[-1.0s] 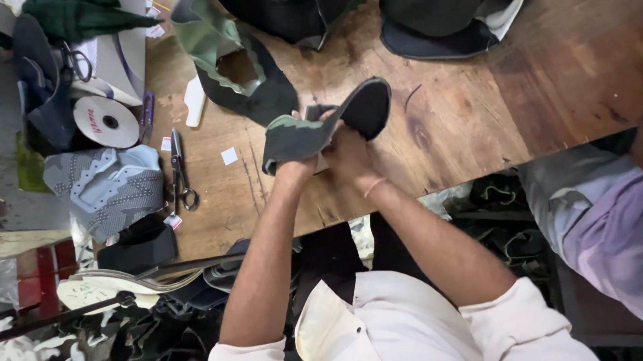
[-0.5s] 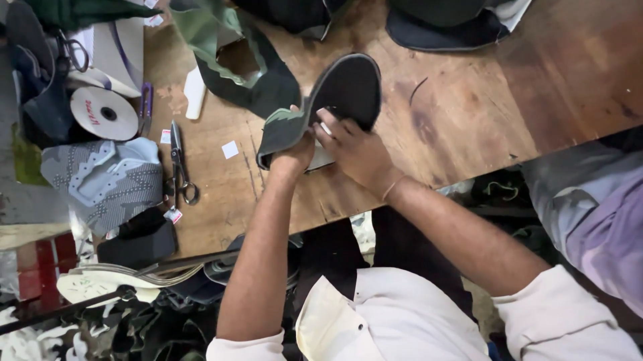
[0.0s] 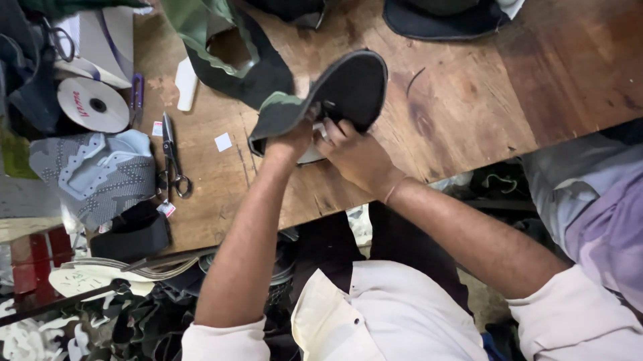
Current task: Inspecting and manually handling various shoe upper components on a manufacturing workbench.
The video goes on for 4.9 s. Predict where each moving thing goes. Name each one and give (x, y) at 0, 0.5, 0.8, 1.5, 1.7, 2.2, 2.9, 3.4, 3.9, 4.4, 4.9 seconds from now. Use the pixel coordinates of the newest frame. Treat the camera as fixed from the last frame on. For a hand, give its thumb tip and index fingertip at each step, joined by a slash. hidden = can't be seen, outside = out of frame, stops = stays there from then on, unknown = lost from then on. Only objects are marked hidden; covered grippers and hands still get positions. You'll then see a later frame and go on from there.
black and green shoe upper: (321, 102) (316, 110) (319, 120) (334, 102) (343, 99) (341, 108) (330, 114) (334, 116) (339, 127) (328, 108) (312, 131)
left hand: (314, 109)/(306, 116) (313, 122)/(302, 130) (321, 129)/(316, 131) (329, 141)/(330, 120) (341, 157)/(339, 139) (353, 177)/(347, 130) (361, 177)/(343, 140) (288, 137)/(286, 110) (299, 175)/(297, 150) (361, 134)/(367, 127) (324, 134)/(328, 116)
right hand: (334, 153)/(319, 135) (336, 161)/(322, 146) (332, 162)/(320, 136) (344, 102)/(349, 94) (352, 112)/(350, 103) (362, 122)/(352, 119) (343, 132)/(333, 124) (325, 177)/(317, 130) (317, 175)/(318, 156) (351, 150)/(354, 143) (352, 136)/(356, 128)

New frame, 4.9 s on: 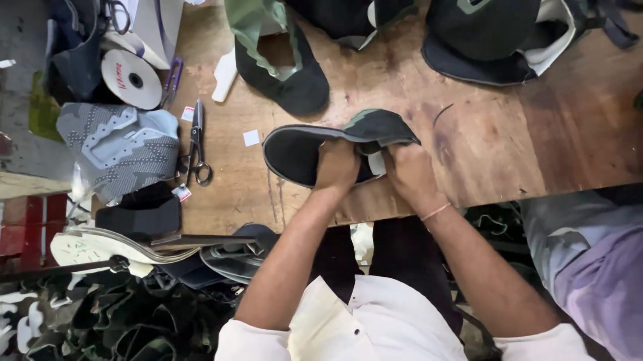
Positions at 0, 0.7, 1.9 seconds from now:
left hand: (353, 147)/(360, 132) (369, 151)/(365, 144) (361, 143)/(362, 130)
right hand: (382, 154)/(387, 147) (387, 144)/(386, 131) (372, 145)/(379, 133)

